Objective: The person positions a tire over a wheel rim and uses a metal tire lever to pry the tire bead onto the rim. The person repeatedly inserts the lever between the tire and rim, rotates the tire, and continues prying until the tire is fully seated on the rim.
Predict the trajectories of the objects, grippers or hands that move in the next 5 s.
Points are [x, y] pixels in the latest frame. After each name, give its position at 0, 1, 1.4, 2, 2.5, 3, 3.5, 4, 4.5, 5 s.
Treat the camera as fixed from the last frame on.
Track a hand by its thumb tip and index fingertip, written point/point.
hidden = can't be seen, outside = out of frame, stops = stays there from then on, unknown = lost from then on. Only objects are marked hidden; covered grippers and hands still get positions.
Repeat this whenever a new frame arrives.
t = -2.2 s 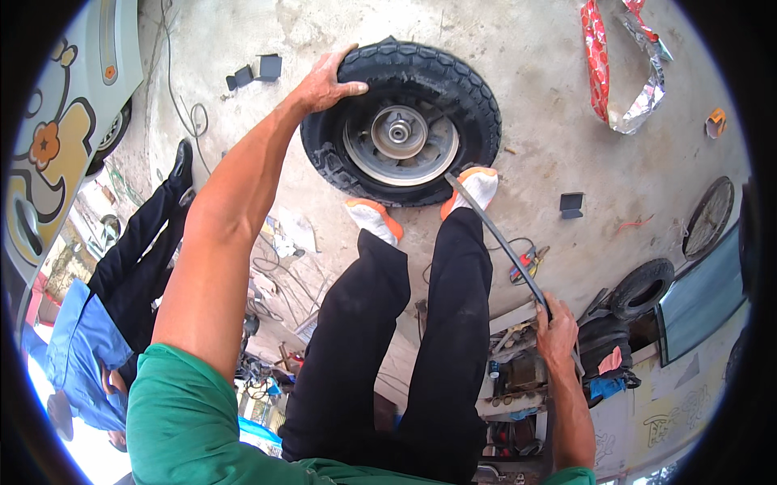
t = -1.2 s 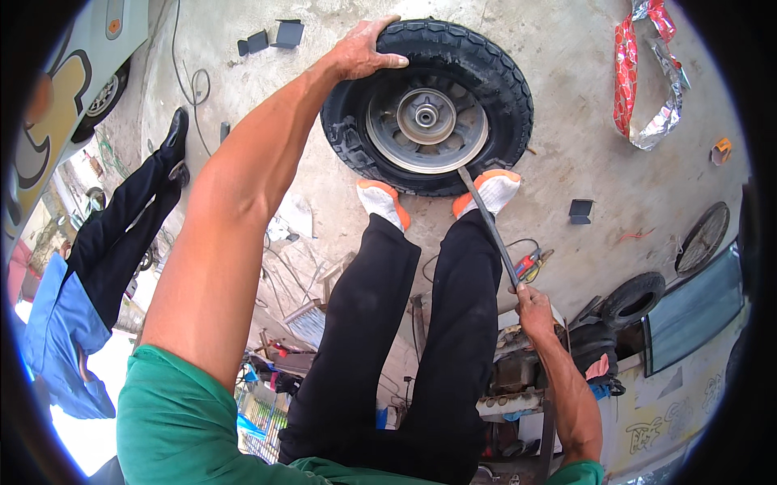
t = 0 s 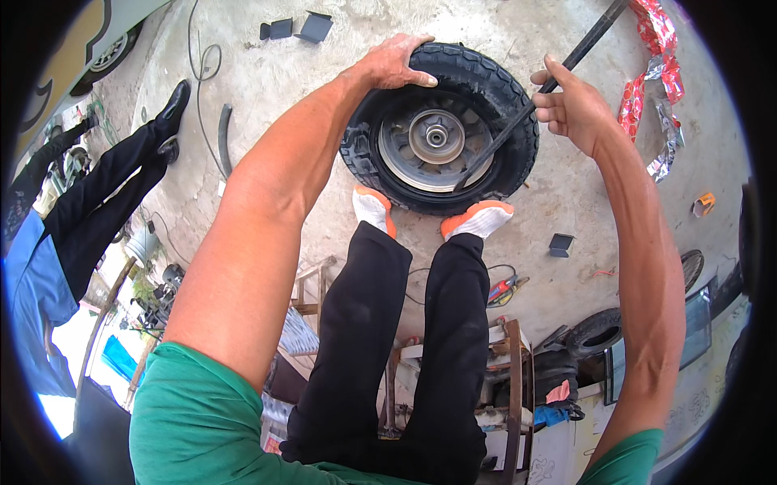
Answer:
long metal tire lever: [543, 92] [539, 297] [499, 329] [500, 282] [464, 229] [453, 200] [455, 199] [464, 196] [451, 203] [428, 239]
left hand: [432, 84]/[429, 37] [432, 85]/[427, 36] [432, 82]/[428, 37] [428, 84]/[424, 37] [419, 79]/[413, 32] [417, 77]/[404, 24] [418, 75]/[405, 24] [422, 77]/[407, 25] [421, 83]/[411, 31] [423, 61]/[410, 34]
right hand: [545, 61]/[534, 82] [557, 317]/[544, 301] [500, 355]/[496, 318] [497, 396]/[508, 355] [478, 290]/[485, 271] [473, 244]/[472, 237] [471, 234]/[472, 239] [470, 214]/[471, 215] [464, 237]/[462, 245] [427, 290]/[413, 305]

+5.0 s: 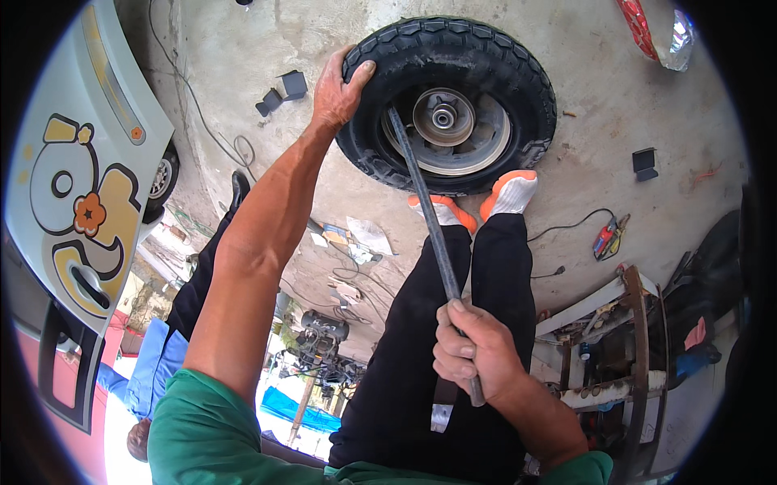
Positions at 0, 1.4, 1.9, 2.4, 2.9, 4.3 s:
black rubber tire: [446, 105] [430, 95] [430, 100] [430, 106] [427, 102] [447, 105]
silver metal wheel rim: [444, 124] [434, 118] [432, 120] [431, 121] [430, 116] [445, 120]
long metal tire lever: [439, 249] [385, 234] [466, 226] [483, 210] [406, 245] [413, 240]
left hand: [372, 66]/[351, 47] [384, 67]/[363, 48] [389, 67]/[367, 48] [383, 64]/[362, 50] [378, 63]/[366, 56] [366, 68]/[356, 58]
right hand: [455, 300]/[438, 322] [391, 310]/[373, 336] [500, 277]/[486, 307] [527, 250]/[516, 278] [418, 297]/[407, 326] [402, 316]/[405, 336]

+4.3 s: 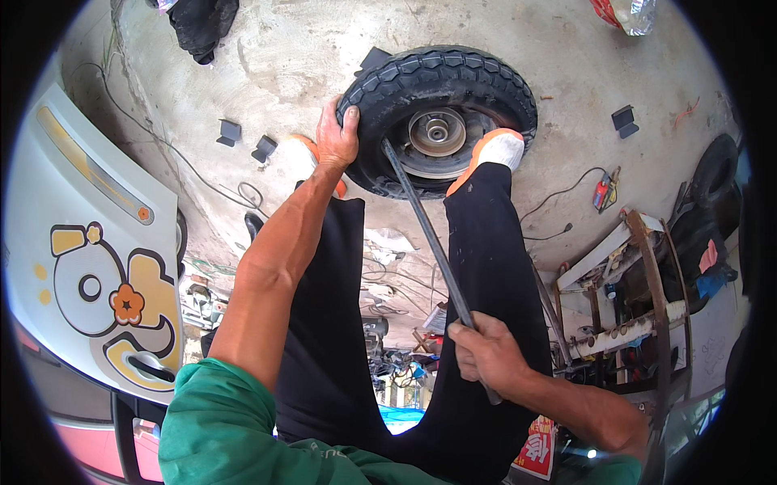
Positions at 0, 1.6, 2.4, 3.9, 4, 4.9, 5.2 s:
long metal tire lever: [444, 267] [402, 274] [523, 187] [504, 232] [493, 245] [338, 272] [326, 262]
right hand: [451, 326]/[456, 339] [389, 332]/[388, 325] [566, 218]/[565, 201] [543, 264]/[541, 242] [515, 288]/[514, 270] [304, 321]/[300, 336] [283, 306]/[277, 323]

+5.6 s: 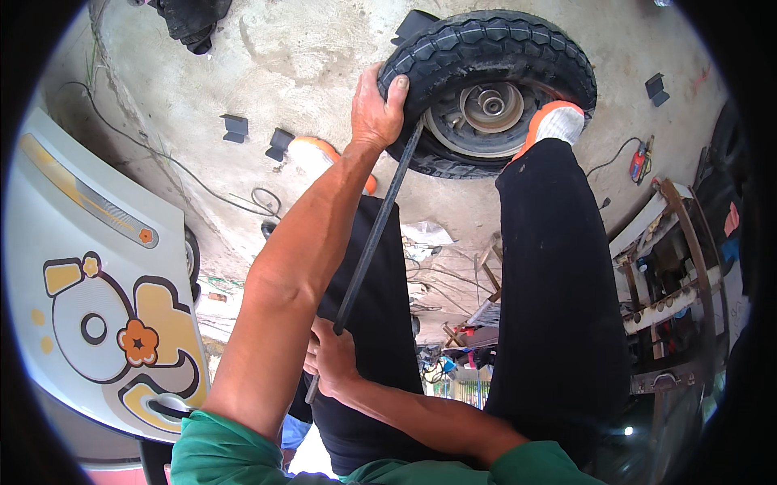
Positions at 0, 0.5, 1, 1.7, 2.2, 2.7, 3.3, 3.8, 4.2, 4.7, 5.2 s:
black rubber tire: [487, 95] [485, 90] [482, 88] [508, 114] [508, 130] [508, 130] [520, 123] [516, 63] [543, 70] [548, 88] [552, 64]
silver metal wheel rim: [489, 112] [489, 109] [485, 103] [502, 118] [507, 131] [507, 131] [515, 129] [509, 70] [546, 72] [551, 91] [560, 64]
long metal tire lever: [367, 257] [366, 187] [351, 209] [522, 288] [552, 258] [548, 268] [530, 289] [574, 284] [625, 248] [632, 196] [665, 164]
left hand: [404, 78]/[379, 63] [402, 74]/[381, 58] [406, 74]/[380, 60] [423, 94]/[388, 59] [384, 148]/[361, 112] [324, 177]/[302, 155] [473, 67]/[431, 7] [417, 91]/[360, 74] [472, 82]/[400, 55] [484, 74]/[413, 36] [495, 81]/[418, 59]
right hand: [309, 311]/[308, 335] [260, 309]/[254, 324] [269, 295]/[264, 311] [528, 266]/[491, 270] [574, 236]/[529, 246] [562, 245]/[525, 255] [527, 296]/[501, 284] [575, 318]/[562, 304] [631, 279]/[623, 265] [661, 227]/[662, 216] [701, 199]/[698, 181]

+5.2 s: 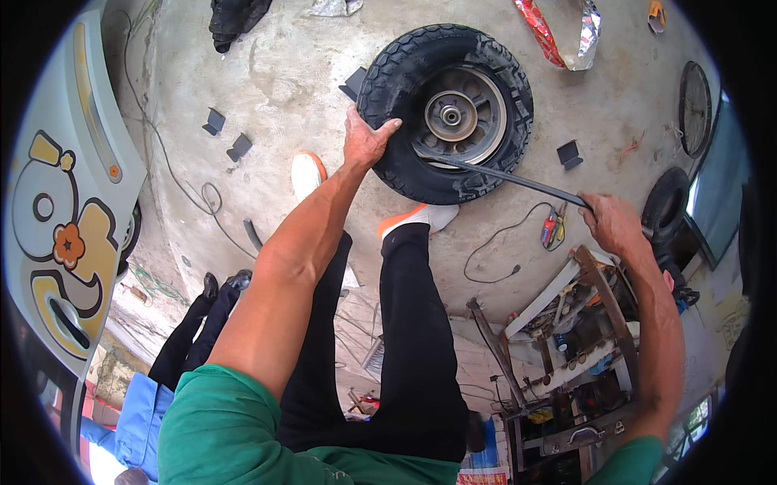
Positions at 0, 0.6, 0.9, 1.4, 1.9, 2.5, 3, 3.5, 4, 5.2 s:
black rubber tire: [444, 114] [442, 113] [443, 112] [444, 111] [459, 109] [459, 100] stops
long metal tire lever: [540, 187] [537, 140] [537, 143] [528, 121] [541, 142] [556, 160] [540, 154] [527, 237] [528, 147] [519, 223]
left hand: [397, 124]/[351, 104] [400, 125]/[355, 107] [399, 131]/[354, 110] [392, 150]/[349, 126] [455, 82]/[420, 36] [454, 52]/[425, 29] stops
right hand: [583, 212]/[581, 199] [573, 143]/[581, 143] [569, 149]/[580, 143] [564, 127]/[572, 120] [569, 151]/[578, 146] [598, 185]/[592, 174] [522, 163]/[532, 158] [480, 202]/[488, 215] [510, 152]/[515, 149] [515, 227]/[511, 213]

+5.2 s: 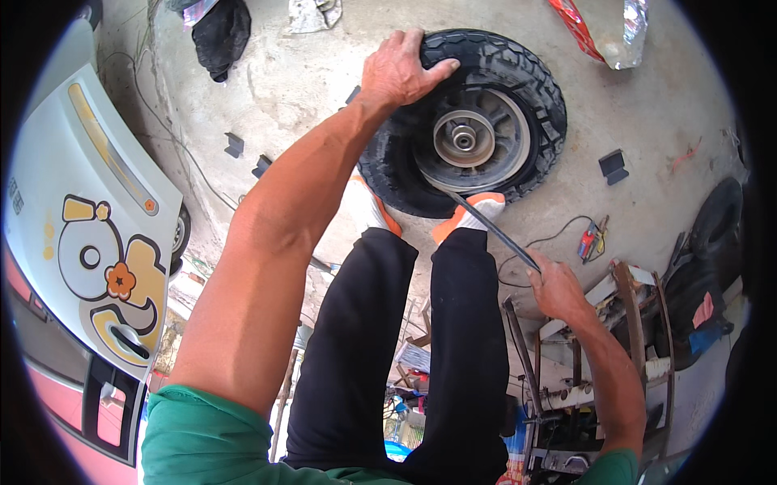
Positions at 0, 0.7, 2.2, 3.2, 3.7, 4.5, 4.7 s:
black rubber tire: [461, 124] [467, 125] [467, 130] [475, 132] [470, 130] [444, 123] [440, 121]
silver metal wheel rim: [467, 139] [469, 140] [471, 142] [475, 141] [470, 141] [451, 128] [448, 124]
long metal tire lever: [534, 267] [548, 280] [528, 282] [504, 280] [510, 256] [495, 211] [495, 205]
left hand: [455, 67]/[418, 34] [451, 65]/[415, 32] [454, 63]/[419, 35] [499, 94]/[513, 43] [434, 61]/[399, 40] [364, 41]/[385, 65] [362, 40]/[382, 62]
right hand: [528, 272]/[528, 252] [547, 292]/[543, 284] [537, 264]/[510, 257] [520, 248]/[488, 237] [516, 270]/[510, 260] [501, 223]/[496, 215] [502, 217]/[496, 210]

